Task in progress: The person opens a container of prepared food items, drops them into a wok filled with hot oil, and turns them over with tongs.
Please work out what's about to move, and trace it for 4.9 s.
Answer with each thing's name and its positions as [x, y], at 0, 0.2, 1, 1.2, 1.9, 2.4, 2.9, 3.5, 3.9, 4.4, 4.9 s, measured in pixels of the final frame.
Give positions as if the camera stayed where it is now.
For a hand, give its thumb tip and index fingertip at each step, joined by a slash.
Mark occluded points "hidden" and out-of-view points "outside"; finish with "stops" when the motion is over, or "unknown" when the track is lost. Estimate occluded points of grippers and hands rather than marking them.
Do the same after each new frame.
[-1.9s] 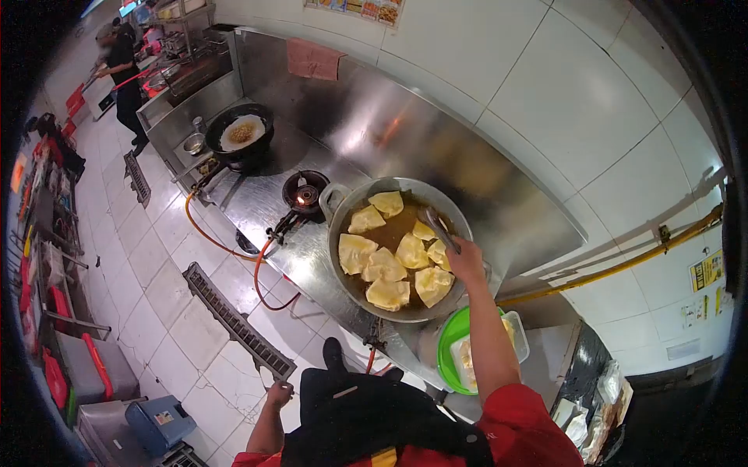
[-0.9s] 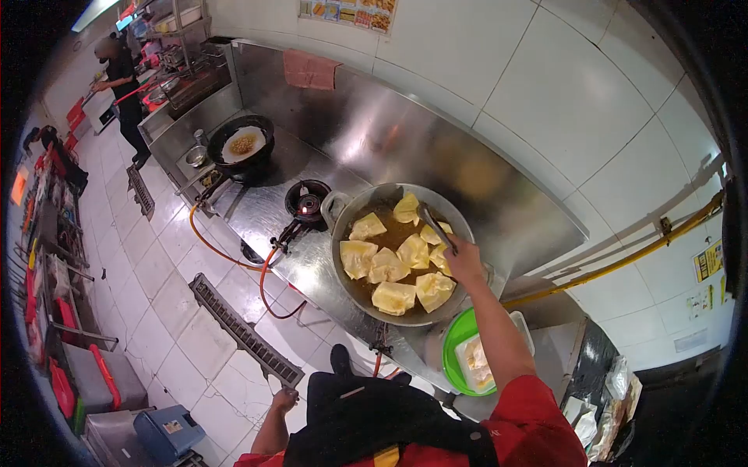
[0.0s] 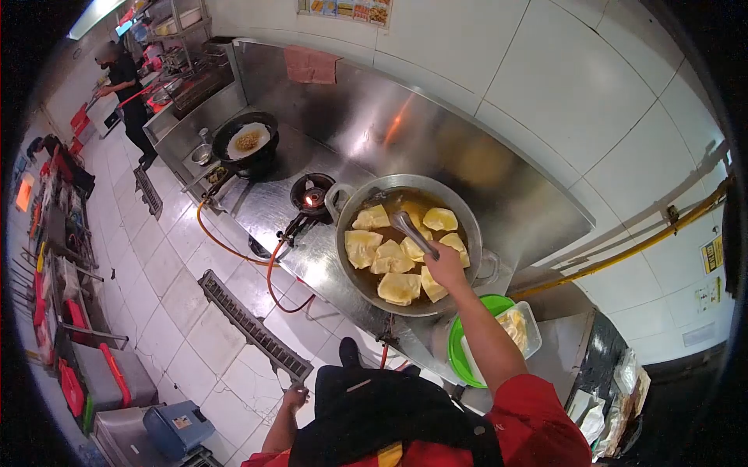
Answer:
metal tongs: [414, 235] [407, 228] [419, 218] [396, 229] [401, 232] [411, 223] [468, 252] [447, 264] [439, 263] [455, 295] [424, 306]
yellow wonton: [370, 217] [370, 217] [384, 205] [378, 210] [376, 218] [390, 209] stops
left hand: [308, 389]/[307, 389] [308, 388]/[307, 388] [305, 384]/[305, 386] [305, 381]/[305, 383] [309, 385]/[308, 386] [310, 385]/[309, 386] [315, 376]/[314, 378] [316, 374]/[314, 373] [318, 388]/[317, 390] [321, 392]/[320, 394] [322, 383]/[320, 385]
right hand: [428, 255]/[431, 241] [424, 245]/[424, 238] [437, 241]/[433, 228] [419, 262]/[414, 242] [414, 249]/[415, 237] [426, 247]/[424, 229] [472, 273]/[476, 258] [460, 290]/[463, 272] [451, 293]/[454, 274] [468, 327]/[470, 309] [444, 335]/[443, 313]

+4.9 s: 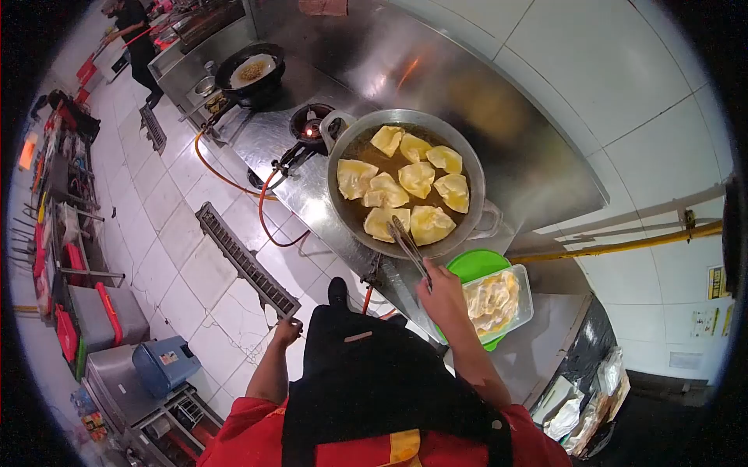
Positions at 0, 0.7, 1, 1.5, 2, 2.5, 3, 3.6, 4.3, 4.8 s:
metal tongs: [409, 248] [396, 210] [373, 189] [434, 197] [465, 209] [432, 199] [451, 203] [452, 194] [430, 217] [454, 256]
left hand: [301, 322]/[300, 323] [296, 325]/[295, 326] [297, 320]/[296, 323] [292, 325]/[291, 328] [292, 307]/[290, 307] [295, 319]/[295, 320] [297, 321]/[298, 323] [295, 322]/[295, 324] [303, 320]/[300, 319] [447, 283]/[458, 292]
right hand: [427, 283]/[430, 259] [413, 239]/[417, 218] [389, 215]/[393, 195] [439, 226]/[445, 209] [466, 238]/[473, 222] [441, 230]/[447, 213] [466, 225]/[469, 218] [469, 222]/[469, 208] [437, 251]/[445, 230] [458, 315]/[478, 300]

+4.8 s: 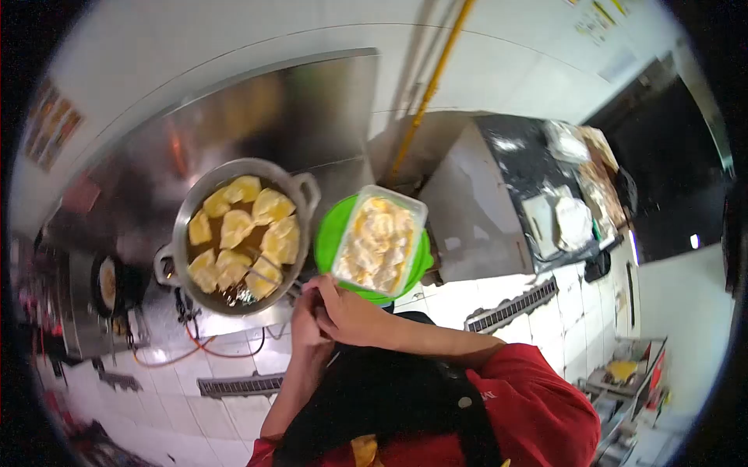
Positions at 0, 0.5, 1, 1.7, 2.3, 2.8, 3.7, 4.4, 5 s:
metal tongs: [275, 273] [283, 277] [279, 281] [268, 301] [258, 298] [271, 278] [279, 279] [290, 255] [250, 208]
clear rectangular container of raw wontons: [380, 242] [380, 238] [522, 156] [520, 162] stops
round green lid: [372, 249] [372, 249] [372, 249] [370, 247] [368, 246] [406, 243] [535, 156] [528, 161] [528, 161]
yellow wonton: [243, 189] [243, 189] [243, 189] [243, 189] [243, 189] [243, 189] [243, 189] [243, 189] [228, 196]
left hand: [302, 288]/[323, 281] [299, 289]/[309, 291] [309, 297]/[317, 297] [298, 315]/[311, 314] [290, 315]/[299, 316] [297, 298]/[303, 299] [311, 302]/[320, 303] [342, 297]/[331, 278] [279, 397]/[284, 398]
right hand: [322, 308]/[324, 281] [409, 256]/[416, 246] [536, 175]/[534, 183] [413, 259]/[421, 261] [419, 246]/[419, 243] [454, 242]/[442, 239] [549, 191]/[546, 193] [340, 299]/[318, 271] [276, 217]/[275, 205]

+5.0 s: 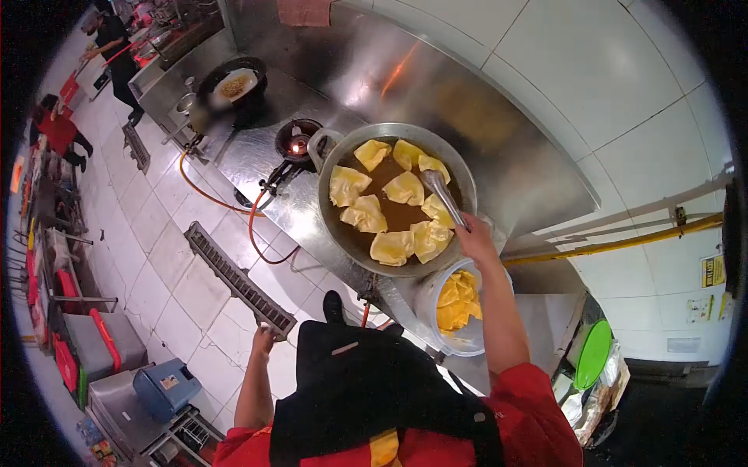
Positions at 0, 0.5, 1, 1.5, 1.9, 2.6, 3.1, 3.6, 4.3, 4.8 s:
metal tongs: [445, 198] [475, 227] [466, 244] [422, 261] [466, 254] [461, 263] [463, 259] [444, 230] [455, 227] [451, 223]
yellow wonton: [438, 209] [438, 209] [437, 203] [445, 202] [445, 202] [445, 202] [445, 202] [440, 199] [428, 195] [440, 197]
yellow wonton: [429, 239] [429, 239] [429, 239] [429, 239] [429, 239] [424, 236] [419, 231] [411, 236] stops
yellow wonton: [393, 248] [393, 248] [393, 248] [387, 249] [376, 241] stops
left hand: [273, 325]/[274, 328] [293, 326]/[289, 326] [291, 340]/[290, 342] [295, 336]/[294, 337] [291, 348]/[290, 348] [292, 336]/[292, 338] [293, 343]/[292, 345] [295, 335]/[295, 335] [292, 337]/[291, 337] [296, 342]/[295, 342]
right hand: [459, 228]/[461, 217] [485, 254]/[489, 244] [477, 276]/[481, 257] [444, 288]/[444, 267] [477, 283]/[481, 268] [482, 286]/[476, 284] [478, 285]/[477, 278] [456, 259]/[462, 243] [468, 254]/[468, 246] [463, 270]/[470, 248]

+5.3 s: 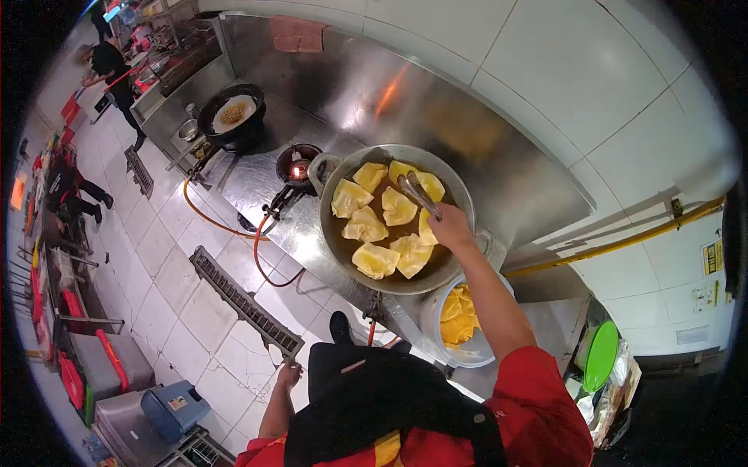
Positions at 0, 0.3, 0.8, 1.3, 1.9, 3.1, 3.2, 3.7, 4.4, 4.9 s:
metal tongs: [420, 195] [414, 195] hidden hidden hidden [419, 191] [423, 192] [422, 190] [458, 228] [514, 341]
yellow wonton: [401, 173] [401, 171] hidden hidden hidden [416, 177] [418, 177] [407, 160] [430, 182] [481, 305]
left hand: [300, 364]/[298, 362] [298, 370]/[298, 371] [275, 407]/[281, 405] unknown
right hand: [433, 216]/[437, 208] [422, 209]/[428, 209] [324, 261]/[330, 247] [310, 288]/[315, 272] [415, 212]/[426, 207] [437, 216]/[440, 207] [440, 218]/[442, 208] [441, 224]/[442, 203] [474, 264]/[477, 245] [529, 366]/[530, 351]

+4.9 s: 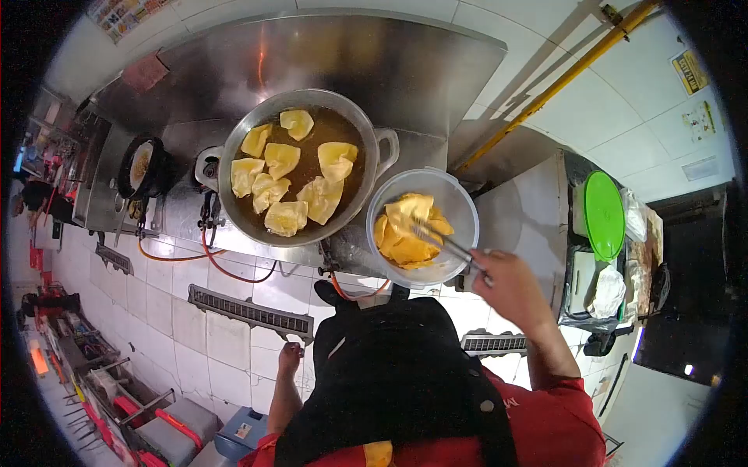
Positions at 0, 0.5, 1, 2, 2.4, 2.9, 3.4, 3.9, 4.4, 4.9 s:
metal tongs: [446, 243] [413, 227] [274, 138] [280, 139] [309, 155] [395, 165] [434, 262] [372, 181] [320, 128] [321, 143]
yellow wonton: [408, 212] [394, 228] [394, 228] [394, 228] [394, 228] [394, 228] hidden hidden hidden hidden
yellow wonton: [256, 139] [256, 139] [256, 139] [278, 127] [284, 128] [333, 126] [414, 223] stops
left hand: [298, 343]/[298, 344] [302, 346]/[303, 346] [293, 349]/[295, 350] [278, 340]/[280, 341] [284, 346]/[287, 347] [304, 351]/[306, 353] [328, 353]/[327, 352] [312, 354]/[313, 357] [282, 355]/[285, 356] [265, 334]/[267, 335]
right hand: [481, 268]/[476, 247] [453, 252]/[443, 224] [300, 144]/[305, 140] [317, 170]/[307, 145] [352, 195]/[341, 167] [431, 215]/[428, 185] [473, 293]/[462, 271] [420, 209]/[414, 183] [342, 139]/[350, 132] [348, 140]/[351, 135]

